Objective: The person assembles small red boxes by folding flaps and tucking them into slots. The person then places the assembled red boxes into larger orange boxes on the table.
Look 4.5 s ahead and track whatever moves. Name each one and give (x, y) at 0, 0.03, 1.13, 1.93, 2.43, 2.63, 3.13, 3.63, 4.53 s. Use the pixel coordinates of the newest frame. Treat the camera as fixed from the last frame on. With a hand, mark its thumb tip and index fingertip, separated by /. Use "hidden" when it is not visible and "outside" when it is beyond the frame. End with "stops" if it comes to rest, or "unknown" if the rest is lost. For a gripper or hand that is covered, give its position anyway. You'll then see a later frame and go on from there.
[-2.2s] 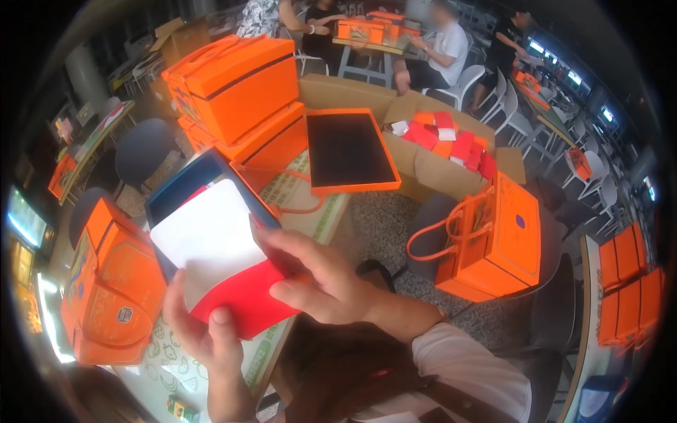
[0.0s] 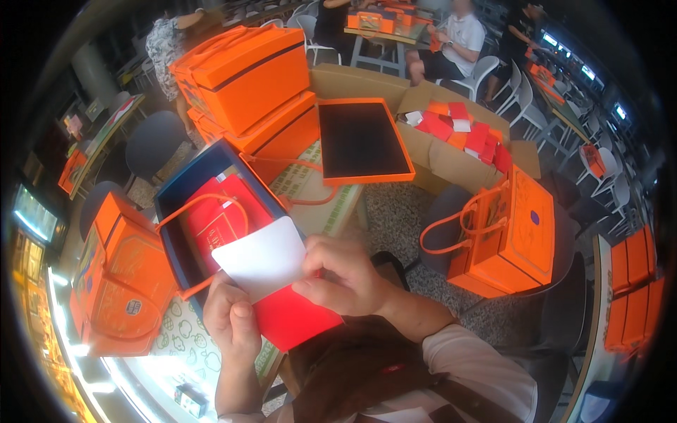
small red paper box: (284, 296) (284, 297) (302, 310) (352, 310) (345, 314) (337, 312) (339, 317) (342, 323) (339, 328)
left hand: (244, 306)/(247, 308) (244, 305)/(247, 309) (270, 308)/(264, 309) (345, 344)/(320, 281) (345, 337)/(318, 291) (344, 336)/(315, 290) (330, 312)/(306, 279) (326, 286)/(327, 271) (309, 291)/(327, 274)
right hand: (299, 287)/(314, 281) (300, 286)/(315, 281) (333, 247)/(317, 220) (384, 278)/(373, 266) (378, 304)/(348, 279) (359, 319)/(337, 283) (361, 281)/(356, 273) (355, 270)/(349, 263) (355, 262)/(349, 262)

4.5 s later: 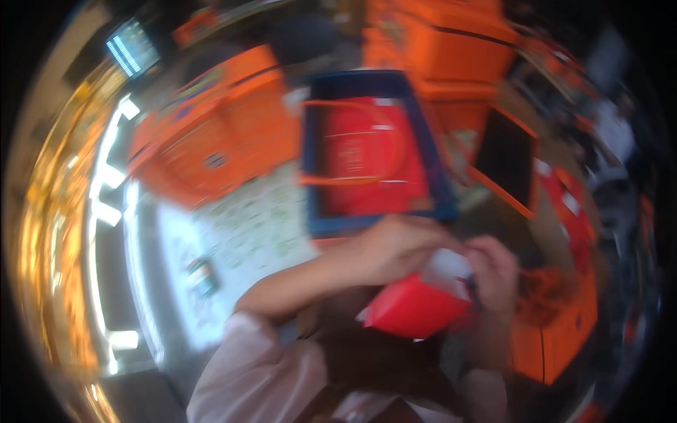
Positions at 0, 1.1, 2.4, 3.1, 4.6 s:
small red paper box: (421, 299) (426, 294) (463, 262) (462, 272) (438, 288)
left hand: (425, 251)/(452, 247) (430, 257)/(427, 248) (436, 297)/(456, 228) (442, 299)/(469, 225) (420, 320)/(447, 245)
right hand: (469, 252)/(463, 249) (450, 274)/(451, 251) (479, 272)/(491, 256) (484, 285)/(485, 266) (452, 313)/(461, 281)

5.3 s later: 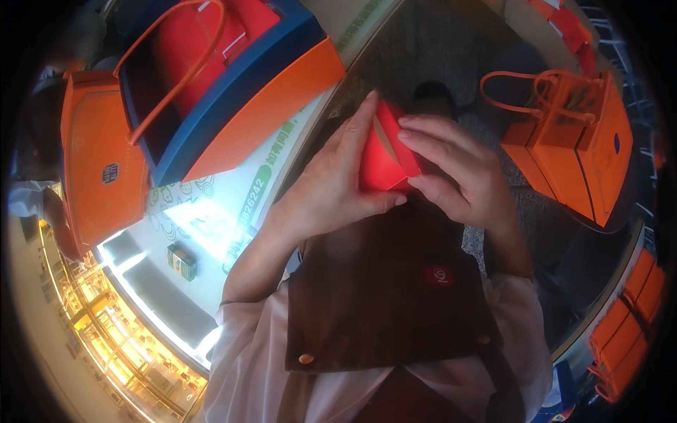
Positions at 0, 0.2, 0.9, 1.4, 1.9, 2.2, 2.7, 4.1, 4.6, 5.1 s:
small red paper box: (385, 151) (388, 150) (384, 150) (406, 134) (406, 174) (391, 178) (376, 174) (361, 131) (384, 102) (438, 81)
left hand: (397, 200)/(371, 92) (398, 199)/(374, 92) (394, 186)/(370, 94) (416, 168)/(383, 84) (400, 150)/(392, 80) (378, 147)/(388, 106) (356, 128)/(367, 115) (312, 99)/(304, 71) (347, 108)/(314, 65) (431, 108)/(368, 30)
right hand: (415, 177)/(407, 135) (422, 178)/(410, 134) (408, 171)/(400, 125) (410, 154)/(412, 108) (459, 146)/(436, 115) (448, 141)/(422, 114) (416, 134)/(397, 119) (381, 75)/(362, 53) (422, 150)/(416, 91) (464, 118)/(459, 84)

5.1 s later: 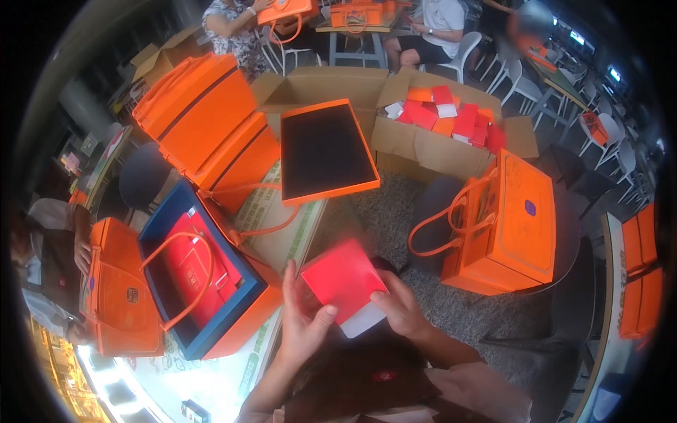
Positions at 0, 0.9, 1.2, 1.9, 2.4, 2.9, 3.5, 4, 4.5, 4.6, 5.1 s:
small red paper box: (345, 283) (428, 208) (422, 189) hidden hidden hidden hidden hidden hidden hidden hidden
small red paper box with gold lettering: (198, 265) (198, 265) (198, 265) (198, 265) (198, 265) (198, 265) (201, 272) (197, 268) (162, 237) (157, 243) (158, 252)
orange gift box loop handle: (202, 240) (202, 240) (202, 240) (202, 240) (202, 240) (208, 241) (118, 335) (150, 323) stops
left hand: (336, 308)/(295, 263) (327, 295)/(318, 277) (331, 300)/(326, 285) (346, 301)/(344, 291) (341, 325)/(338, 305) (205, 301)/(196, 288) (163, 331)/(187, 332) (192, 331)/(203, 338) (164, 313)/(165, 307) (163, 300)/(154, 286) (166, 279)/(150, 260)
right hand: (373, 297)/(366, 274) (442, 221)/(436, 217) (429, 194)/(429, 194) (400, 134)/(400, 142) (378, 120)/(373, 115) (226, 289)/(219, 279) (207, 261)/(211, 241) (192, 254)/(193, 227) (179, 222)/(182, 214) (175, 232)/(182, 224) (185, 256)/(184, 237)

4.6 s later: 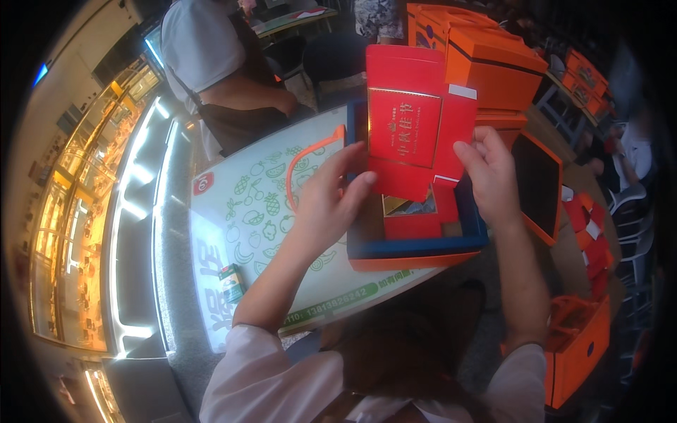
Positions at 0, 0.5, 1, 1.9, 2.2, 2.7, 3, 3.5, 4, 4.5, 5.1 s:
small red paper box with gold lettering: (413, 127) (406, 134) (397, 149) (387, 154) (425, 154) (441, 157) (445, 158) (454, 160) (424, 165) (418, 171) (438, 174)
left hand: (371, 175)/(361, 154) (411, 165)/(384, 131) (422, 201)/(395, 134) (421, 211)/(406, 149) (424, 209)/(393, 125) (441, 204)/(428, 137) (445, 205)/(434, 141) (451, 204)/(441, 141) (424, 201)/(423, 158) (407, 174)/(409, 166) (409, 168)/(414, 156)
right hand: (461, 143)/(459, 140) (447, 166)/(455, 151) (417, 190)/(439, 132) (409, 204)/(428, 144) (431, 199)/(464, 144) (445, 201)/(468, 145) (449, 201)/(471, 150) (459, 198)/(476, 146) (430, 202)/(455, 155) (459, 186)/(457, 166) (476, 186)/(469, 168)

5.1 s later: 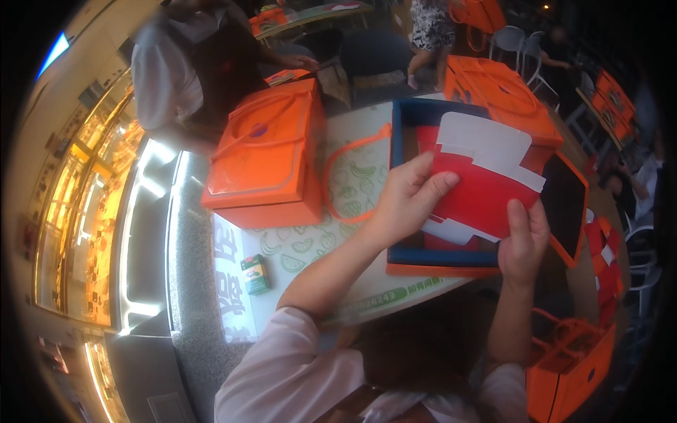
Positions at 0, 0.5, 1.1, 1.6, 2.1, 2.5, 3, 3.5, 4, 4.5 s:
small red paper box with gold lettering: (481, 186) (449, 157) (448, 168) (437, 167) (439, 165) (443, 166) (471, 180) (471, 182) (475, 182) (473, 176)
left hand: (456, 177)/(459, 165) (406, 150)/(404, 136) (415, 163)/(406, 145) (401, 158)/(397, 148) (396, 151)/(394, 144) (398, 161)/(393, 144) (442, 176)/(436, 164) (447, 176)/(439, 164) (443, 174)/(439, 162) (461, 193)/(440, 140)
right hand: (516, 202)/(510, 183) (475, 187)/(484, 187) (479, 200)/(490, 184) (466, 201)/(470, 192) (470, 199)/(476, 196) (466, 201)/(473, 191) (492, 207)/(494, 189) (492, 210)/(493, 188) (495, 207)/(496, 188) (482, 209)/(490, 192)

